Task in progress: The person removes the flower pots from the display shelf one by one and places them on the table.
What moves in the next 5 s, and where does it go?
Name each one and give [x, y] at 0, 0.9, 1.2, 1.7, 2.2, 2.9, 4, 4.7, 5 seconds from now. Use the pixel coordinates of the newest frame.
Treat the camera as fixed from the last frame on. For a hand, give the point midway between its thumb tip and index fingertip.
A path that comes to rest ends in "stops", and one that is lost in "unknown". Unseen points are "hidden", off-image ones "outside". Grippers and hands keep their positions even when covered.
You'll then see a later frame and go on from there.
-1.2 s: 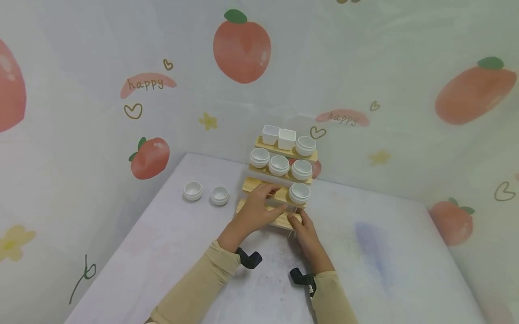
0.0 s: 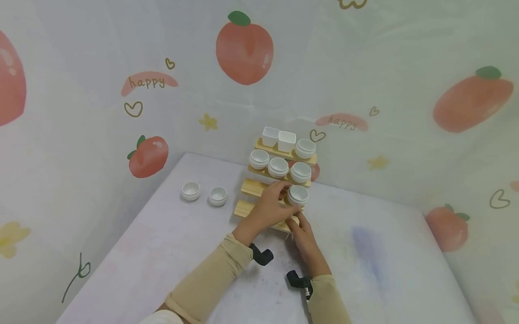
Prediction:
round white flower pot: [298, 195] [299, 196] [298, 196] [296, 196] [294, 196] [282, 198] [255, 195] [242, 197] [236, 196]
left hand: [295, 197] [298, 197] [298, 198] [297, 199] [295, 199] [283, 201] [254, 198] [240, 198] [234, 198]

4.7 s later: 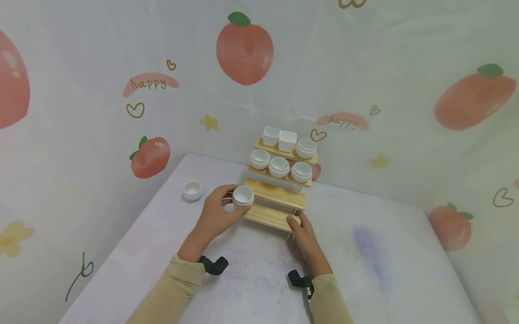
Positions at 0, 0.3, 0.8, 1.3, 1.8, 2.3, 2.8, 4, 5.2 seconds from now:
round white flower pot: [242, 196] [237, 195] [227, 197] [221, 200] [218, 201] [218, 203] [221, 209] [222, 213] [223, 214]
left hand: [241, 198] [235, 197] [225, 198] [219, 202] [216, 204] [217, 207] [219, 212] [220, 217] [222, 215]

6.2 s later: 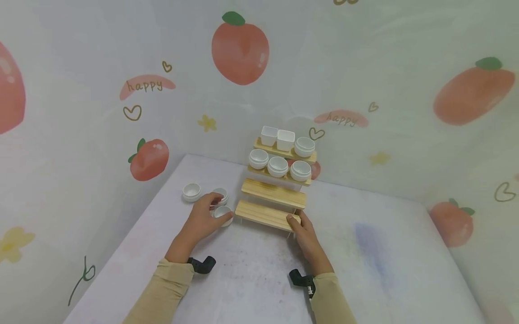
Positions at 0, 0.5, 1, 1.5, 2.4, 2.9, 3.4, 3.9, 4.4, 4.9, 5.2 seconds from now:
left hand: [225, 207] [231, 197] [242, 182] [247, 172] [252, 162] [254, 161] [257, 160] [256, 159] [255, 160] [252, 161] [250, 163]

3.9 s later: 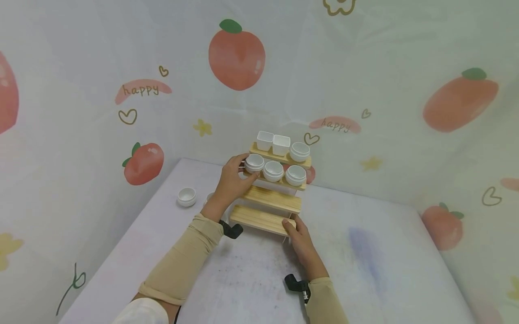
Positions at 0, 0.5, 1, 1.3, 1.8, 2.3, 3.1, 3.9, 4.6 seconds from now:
round white flower pot: [254, 164] [255, 164] [251, 165] [249, 165] [243, 169] [237, 173] [222, 182] [211, 195] [202, 201]
left hand: [251, 164] [251, 164] [248, 165] [246, 167] [239, 171] [234, 175] [219, 184] [207, 197] [198, 204]

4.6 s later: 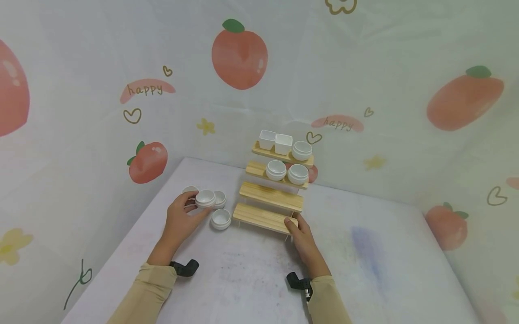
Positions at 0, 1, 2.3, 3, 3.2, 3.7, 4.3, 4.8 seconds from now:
round white flower pot: [205, 199] [202, 205] [192, 211] stops
left hand: [201, 202] [198, 209] [188, 215] [185, 217] [185, 217] [186, 216] [189, 206] [200, 202]

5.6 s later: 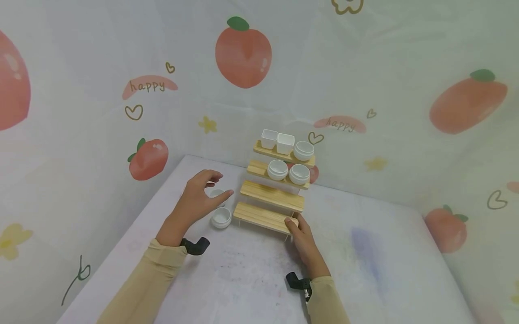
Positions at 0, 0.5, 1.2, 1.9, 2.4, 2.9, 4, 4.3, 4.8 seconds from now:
left hand: [224, 187] [239, 180] [257, 173] [261, 171] [271, 166] [275, 165] stops

